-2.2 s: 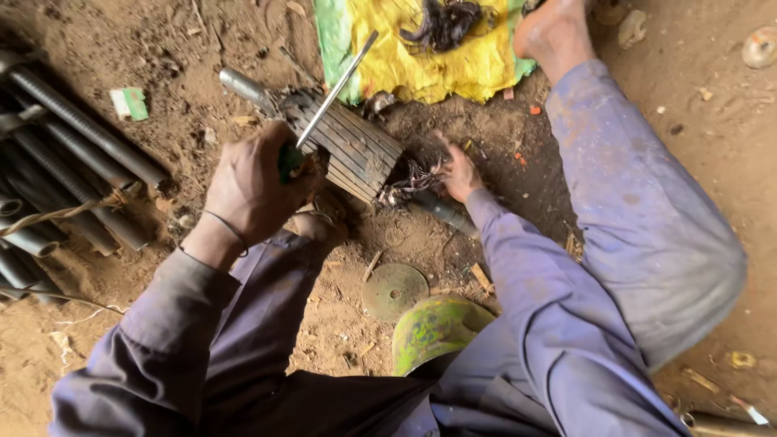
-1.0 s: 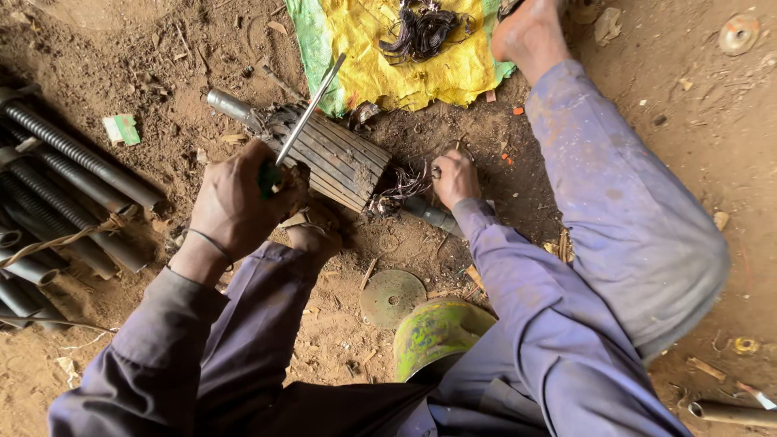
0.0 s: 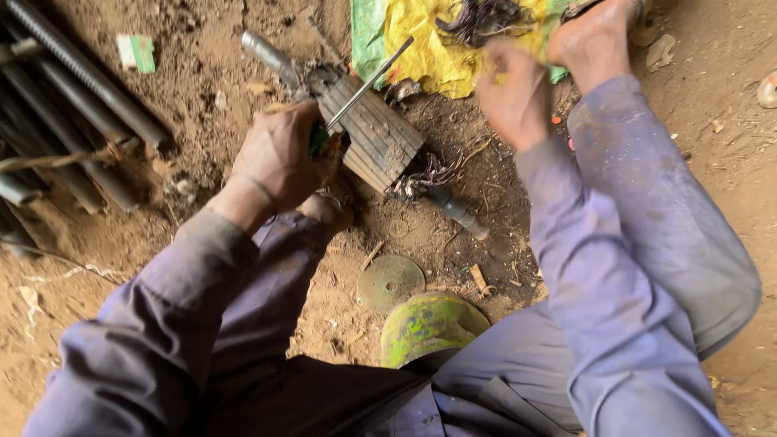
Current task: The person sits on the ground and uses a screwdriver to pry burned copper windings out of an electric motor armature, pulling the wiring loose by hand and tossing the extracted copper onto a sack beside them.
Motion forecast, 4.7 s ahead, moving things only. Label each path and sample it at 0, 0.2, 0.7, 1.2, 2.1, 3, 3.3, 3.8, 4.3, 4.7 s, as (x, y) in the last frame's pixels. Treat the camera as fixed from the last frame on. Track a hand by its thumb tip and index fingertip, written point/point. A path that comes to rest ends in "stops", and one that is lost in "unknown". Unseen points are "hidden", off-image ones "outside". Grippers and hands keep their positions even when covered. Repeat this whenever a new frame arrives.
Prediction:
green-handled screwdriver: (359, 93) (337, 112) (366, 99) (358, 96) (329, 123) (354, 115) (363, 120) (416, 112) (477, 157) (456, 140)
burned copper wire bundle: (421, 182) (421, 182) (421, 193) (421, 197) (418, 192) (429, 191) (431, 199) (477, 225) (462, 218) (448, 215)
left hand: (330, 141)/(311, 136) (300, 152)/(292, 153) (310, 131)/(318, 143) (306, 128)/(311, 132) (306, 131)/(311, 122) (320, 149)/(309, 149) (319, 140)/(322, 136) (400, 169)/(384, 153) (441, 212)/(423, 188) (426, 203)/(409, 185)
right hand: (491, 74)/(490, 55) (412, 192)/(422, 166) (432, 202)/(440, 193) (424, 205)/(431, 201) (416, 212)/(422, 210) (437, 200)/(436, 193) (429, 202)/(434, 203) (456, 219)/(466, 212) (443, 223)/(456, 205) (436, 224)/(440, 204)

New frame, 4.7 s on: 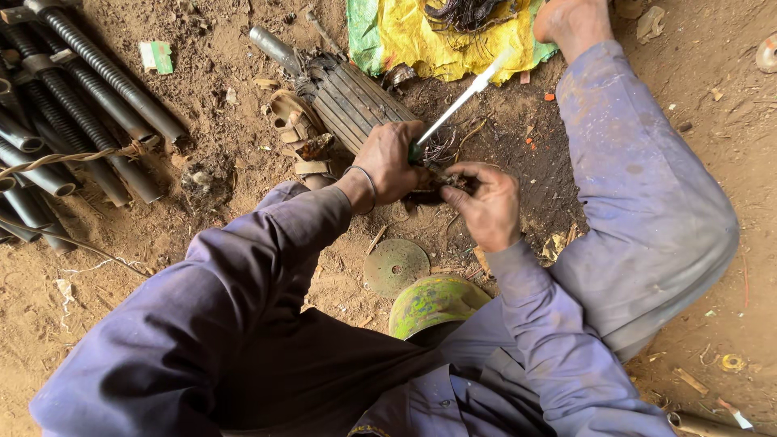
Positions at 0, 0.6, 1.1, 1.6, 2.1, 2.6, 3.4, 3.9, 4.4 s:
green-handled screwdriver: (454, 108) (471, 184) (381, 62) (336, 84) (293, 105) (307, 100) (304, 113) (319, 104) (310, 103)
burned copper wire bundle: (449, 180) (426, 201) (459, 193) (481, 6) outside stops
thin wire strand: hidden hidden hidden hidden (495, 20) (498, 15) (497, 17) (496, 13) (483, 35)
left hand: (428, 172)/(411, 155) (428, 187)/(423, 174) (348, 107)/(340, 98) (311, 115)/(307, 121) (289, 141)/(274, 144) (295, 136)/(288, 128) (295, 148)/(276, 148) (303, 137)/(294, 137) (297, 133)/(286, 133)
right hand: (439, 192)/(442, 172) (426, 194)/(423, 182) (452, 194)/(443, 186) (473, 1)/(471, 3) (491, 23)/(490, 8) outside/(507, 7) (511, 6)/outside (507, 11)/outside (483, 41)/(495, 38)

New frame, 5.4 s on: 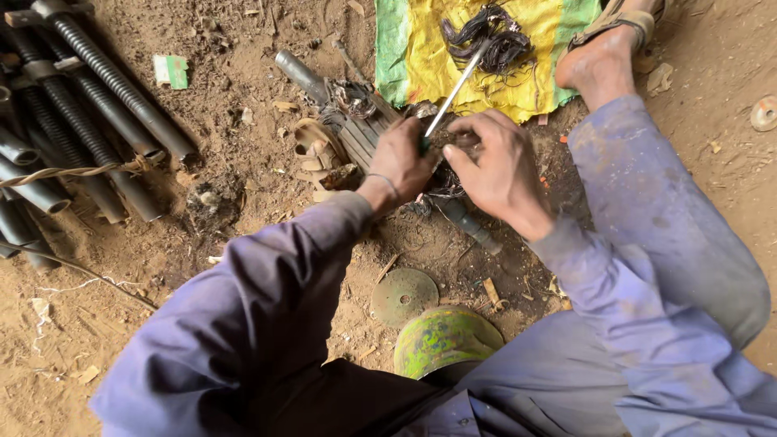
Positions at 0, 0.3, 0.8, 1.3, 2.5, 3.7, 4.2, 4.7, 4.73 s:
green-handled screwdriver: (452, 97) (486, 97) (581, 106) (519, 116) (467, 182) (542, 180) (552, 182) (534, 191) (533, 191)
motor armature: (368, 136) (368, 136) (368, 136) (368, 136) (397, 155) (388, 155) stops
thin wire strand: (463, 140) (546, 153) (605, 134) hidden hidden hidden hidden hidden hidden
burned copper wire bundle: hidden hidden hidden hidden (421, 208) (406, 199) (399, 208) (392, 208) (392, 207)
left hand: (433, 151)/(422, 140) (469, 168)/(461, 138) (523, 215)/(515, 173) (488, 195)/(496, 143) (370, 165)/(371, 154) (400, 216)/(398, 206) (402, 224)/(391, 215) (386, 224)/(381, 218) (385, 223)/(380, 220)
right hand: (453, 149)/(457, 133) (523, 156)/(531, 133) (580, 148)/(591, 131) (511, 138)/(501, 135) (491, 180)/(484, 171) (570, 193)/(576, 191) (578, 201)/(584, 197) (573, 202)/(570, 202) (573, 200)/(570, 202)

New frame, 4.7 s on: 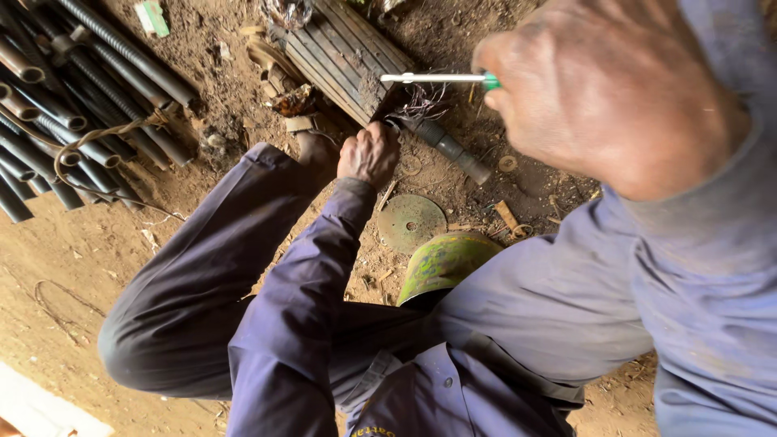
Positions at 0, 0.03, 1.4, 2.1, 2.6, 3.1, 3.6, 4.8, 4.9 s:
green-handled screwdriver: (449, 78) (449, 77) (447, 91) (433, 107) (440, 98) (443, 104) (418, 124) (430, 115) (424, 120)
burned copper wire bundle: (391, 125) (391, 124) (397, 137) (403, 141) (389, 134) (392, 130) (386, 136) stops
left hand: (386, 144)/(383, 138) (387, 143)/(382, 140) (406, 144)/(416, 159) (421, 146)/(421, 152) (405, 127)/(383, 139) (401, 125)/(390, 141) (380, 145)/(374, 141) (392, 82)/(327, 40) (394, 77)/(324, 39)
right hand: (505, 85)/(510, 85) (506, 82)/(511, 85) (485, 110)/(482, 84) (472, 127)/(472, 101) (480, 112)/(476, 88) (482, 123)/(477, 96) (450, 124)/(447, 110) (434, 121)/(454, 102) (433, 115)/(453, 103)

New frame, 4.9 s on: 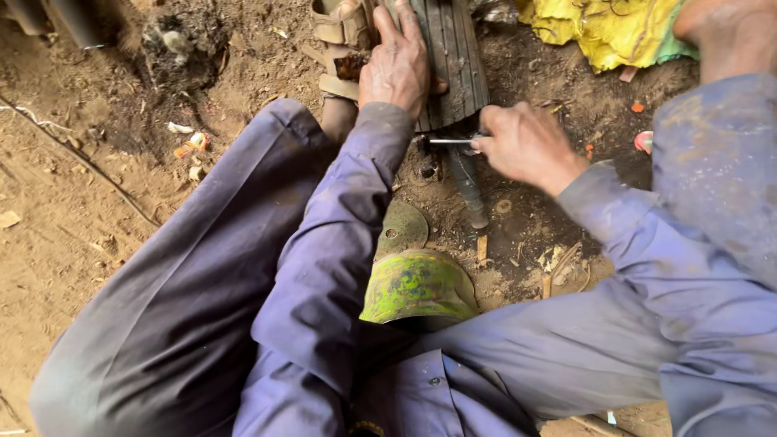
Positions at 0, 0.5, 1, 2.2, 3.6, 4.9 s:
green-handled screwdriver: (461, 142) (444, 152) (485, 142) (520, 190) (528, 195) (549, 191)
left hand: (437, 79)/outside (417, 58)/outside (367, 114)/(374, 108) (412, 148)/(409, 156) (398, 146)/(406, 147) (414, 149)/(410, 148)
right hand: (475, 142)/(496, 140) (462, 160)/(477, 157) (505, 145)/(533, 140) (544, 203)/(560, 194) (554, 209)/(572, 203) (577, 207)/(595, 203)

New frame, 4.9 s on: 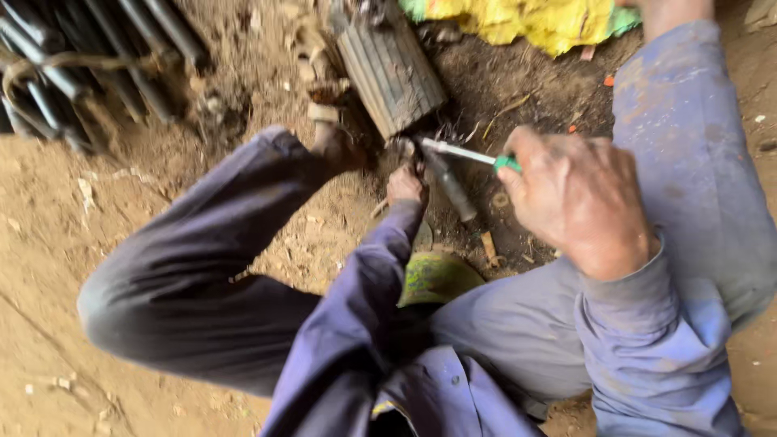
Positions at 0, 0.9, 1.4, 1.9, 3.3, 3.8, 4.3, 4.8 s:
green-handled screwdriver: (474, 155) (499, 130) (501, 142) (598, 100) (469, 160) (455, 144) (464, 145) (481, 146)
burned copper wire bundle: (407, 154) (410, 154) (412, 166) (436, 210) hidden hidden hidden hidden
left hand: (416, 164)/(415, 164) (418, 154)/(429, 172) (412, 178)/(415, 182) (429, 200)/(431, 206) (299, 187)/(292, 143) (323, 196)/(317, 158) (330, 161)/(320, 152) (416, 150)/(417, 138)
right hand: (501, 165)/(520, 160) (530, 145)/(545, 132) (530, 155)/(545, 140) (630, 120)/(652, 103) (491, 162)/(496, 150) (475, 157)/(481, 143) (481, 149)/(485, 139) (503, 155)/(509, 144)

